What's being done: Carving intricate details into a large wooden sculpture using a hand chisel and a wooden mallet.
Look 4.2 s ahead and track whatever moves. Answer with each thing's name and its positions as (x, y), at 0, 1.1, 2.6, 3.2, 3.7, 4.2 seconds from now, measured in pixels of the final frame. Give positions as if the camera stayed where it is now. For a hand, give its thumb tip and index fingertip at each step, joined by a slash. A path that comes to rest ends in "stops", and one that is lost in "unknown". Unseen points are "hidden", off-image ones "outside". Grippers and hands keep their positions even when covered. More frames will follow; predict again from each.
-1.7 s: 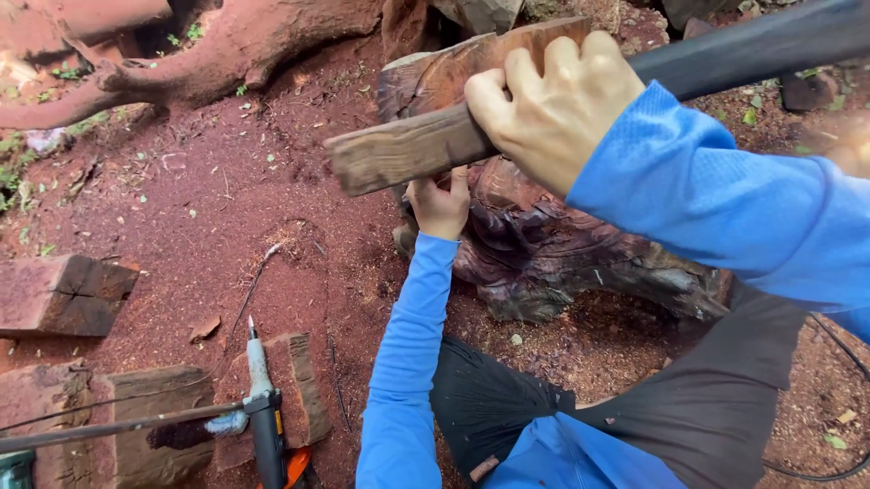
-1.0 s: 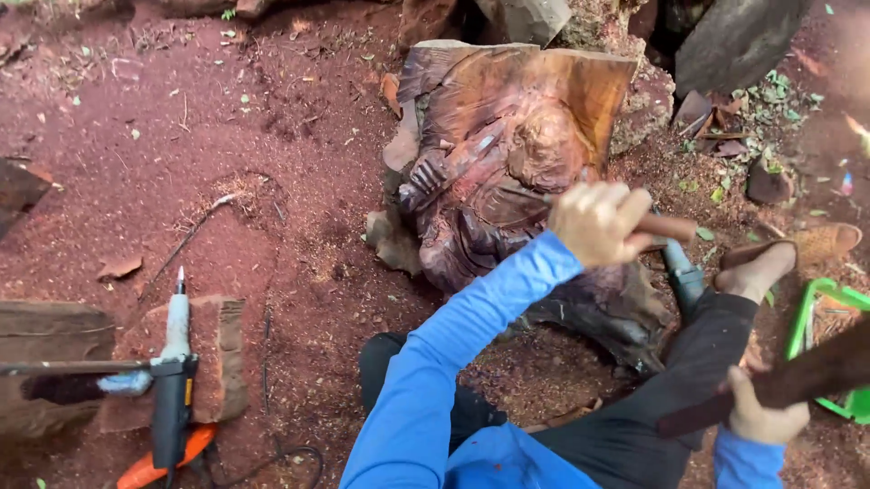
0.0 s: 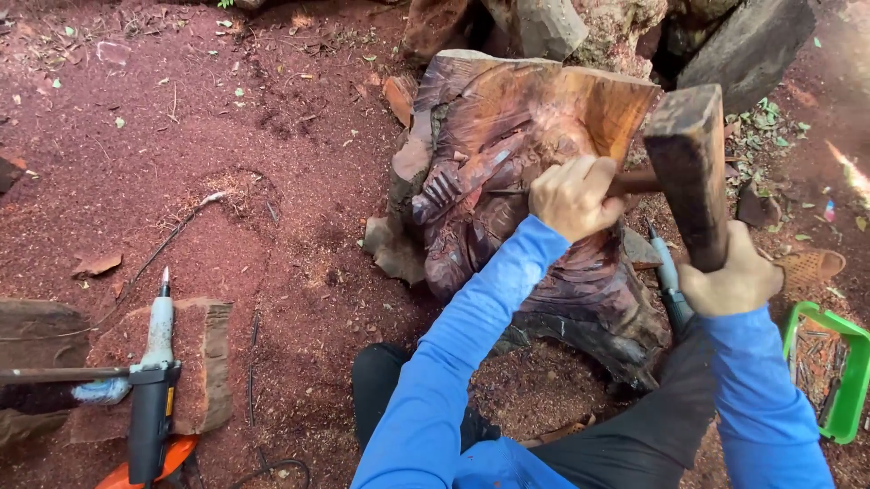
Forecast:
dark wooden mallet: (696, 190) (780, 216) (692, 174) (761, 261) (694, 217) (694, 224)
left hand: (620, 188)/(607, 178) (632, 178)/(613, 174) (615, 172)/(599, 170) (626, 188)/(621, 191) (621, 185)/(608, 185) (610, 191)/(599, 187)
right hand: (682, 252)/(712, 244) (706, 241)/(722, 225) (676, 248)/(704, 228) (684, 290)/(703, 285) (666, 264)/(680, 270) (649, 280)/(659, 274)

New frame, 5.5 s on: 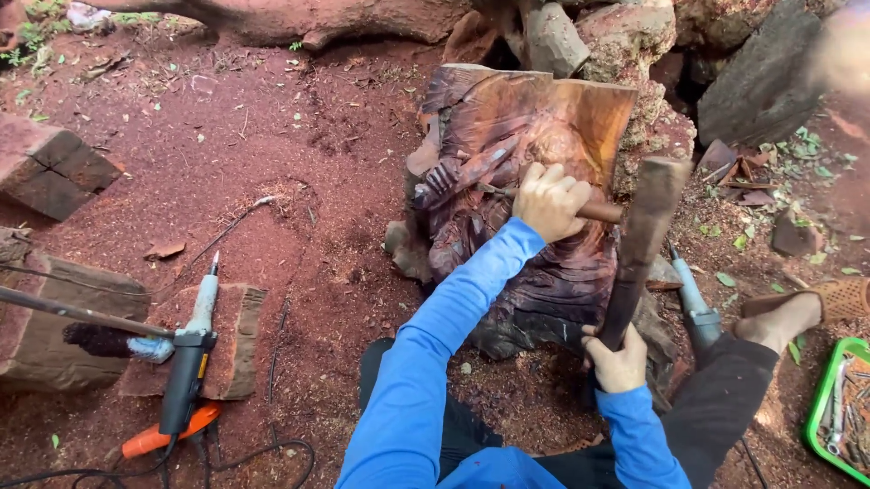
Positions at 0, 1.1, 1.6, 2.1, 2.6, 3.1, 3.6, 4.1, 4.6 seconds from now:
wooden-handled chisel: (555, 202) (381, 348) (504, 369) (595, 314) (593, 311) (587, 320) (581, 417) (587, 356) (598, 371)
dark wooden mallet: (635, 265) (702, 424) (693, 426) (694, 428) stops
left hand: (580, 210)/(577, 200) (386, 349)/(376, 360) (540, 383)/(525, 378) (640, 333)/(607, 339) (647, 323)/(614, 334) (638, 334)/(607, 348) (626, 431)/(601, 430) (636, 373)/(603, 380) (652, 397)/(619, 398)
right hand: (586, 342)/(595, 337) (669, 473)/(661, 454) (671, 473)/(655, 445) (672, 476)/(657, 450) (674, 478)/(659, 453) (673, 479)/(657, 452) stops

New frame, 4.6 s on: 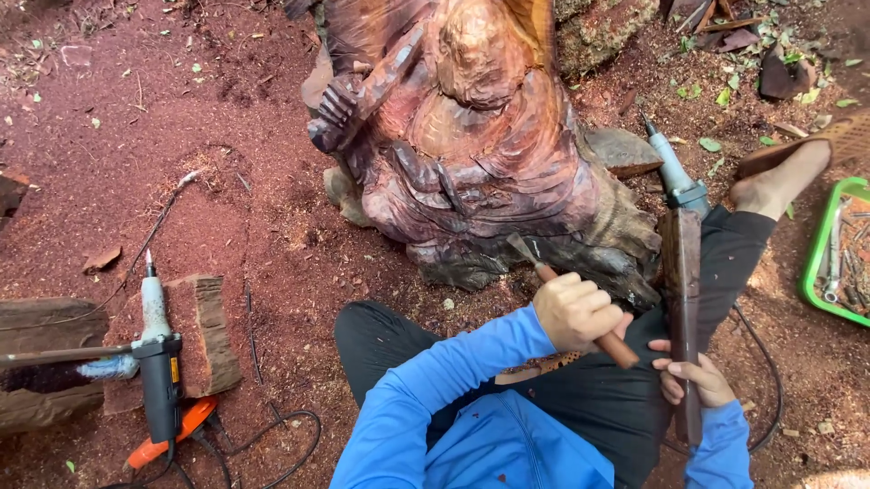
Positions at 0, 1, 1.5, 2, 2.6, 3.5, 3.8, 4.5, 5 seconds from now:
wooden-handled chisel: (571, 299) (612, 304) (654, 247) (653, 229) (646, 223) (633, 230) (633, 232) (637, 240) (628, 239)
dark wooden mallet: (685, 322) (685, 321) (750, 322) (850, 307) (857, 319) (759, 249) (750, 264) (853, 375) (772, 308)
left hand: (633, 315)/(597, 323) (677, 319)/(641, 321) (727, 265)/(710, 255) (723, 241)/(699, 219) (710, 243)/(688, 222) (712, 261)/(675, 233) (699, 251)/(664, 234) (707, 245)/(673, 246) (694, 256)/(662, 245)
right hand: (668, 365)/(651, 342) (670, 364)/(664, 370) (680, 381)/(685, 357) (772, 302)/(781, 312) (777, 301)/(789, 298) (719, 310)/(732, 292) (715, 316)/(722, 305) (792, 338)/(819, 352) (724, 322)/(727, 319)

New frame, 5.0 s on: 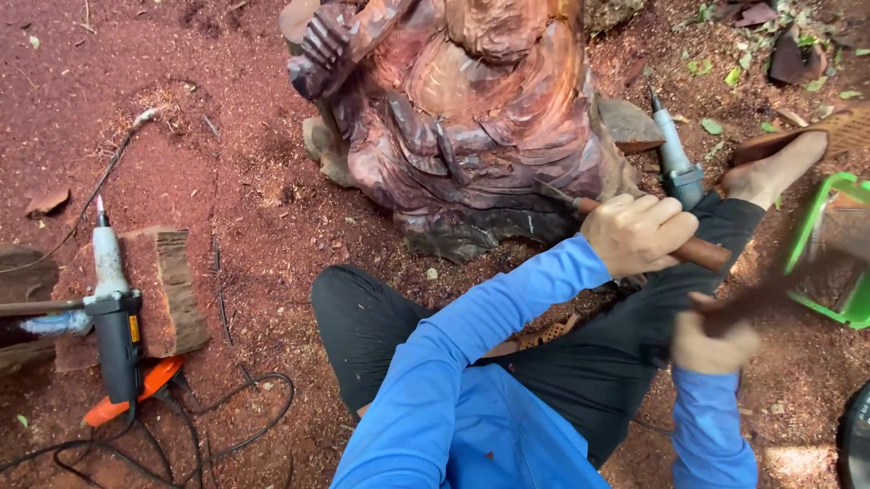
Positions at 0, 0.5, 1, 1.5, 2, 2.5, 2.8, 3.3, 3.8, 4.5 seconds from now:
wooden-handled chisel: (631, 223) (617, 224) (612, 225) (662, 247) (646, 202) (657, 210) (658, 209) (657, 205) (650, 207) (631, 197)
dark wooden mallet: (754, 299) (759, 278) (735, 265) (763, 293) (780, 238) (827, 262) (803, 242) (836, 318) (776, 262) (742, 243)
left hand: (696, 245)/(666, 232) (678, 248)/(661, 232) (678, 250)/(656, 233) (738, 284)/(705, 253) (721, 231)/(702, 205) (735, 234)/(703, 210) (734, 232)/(705, 211) (718, 239)/(705, 204) (720, 225)/(694, 205) (689, 229)/(683, 198)
right hand: (706, 309)/(710, 306) (676, 321)/(680, 308) (667, 321)/(674, 302) (682, 326)/(714, 314) (748, 300)/(769, 292) (771, 297)/(783, 303) (752, 298)/(765, 291) (763, 295)/(778, 287) (746, 280)/(754, 283) (702, 295)/(739, 272)

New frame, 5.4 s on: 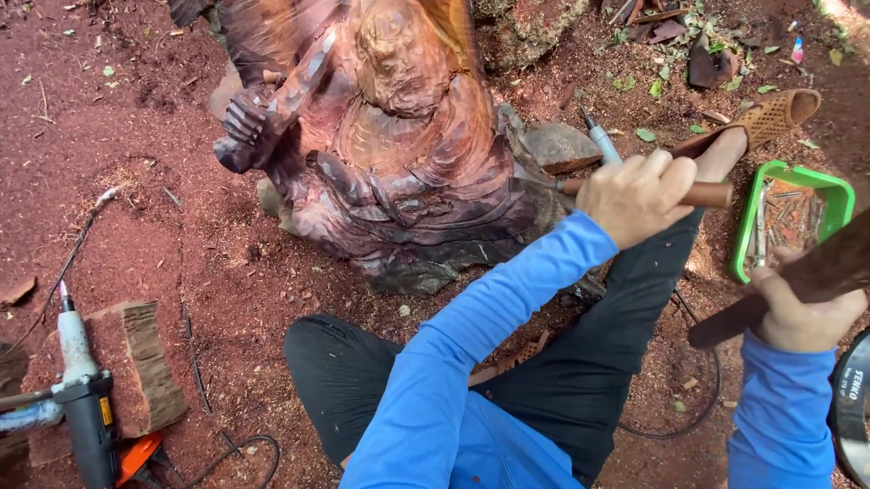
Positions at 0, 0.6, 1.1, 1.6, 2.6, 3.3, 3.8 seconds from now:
wooden-handled chisel: (625, 190) (625, 174) (619, 160) (616, 164) (605, 179) (578, 233) (597, 209)
dark wooden mallet: (809, 278) (785, 172) (846, 180) (767, 136) (730, 163) (714, 260) (754, 312)
left hand: (705, 191)/(674, 181) (688, 173)/(676, 151) (687, 150)/(659, 137) (690, 159)/(657, 137) (672, 186)/(652, 156) (643, 230)/(622, 219) (676, 227)/(639, 205)
right hand: (757, 269)/(774, 262) (768, 233)/(774, 231) (784, 197)/(803, 140) (756, 214)/(759, 206) (739, 208)/(752, 230) (660, 285)/(678, 269) (677, 306)/(695, 307)

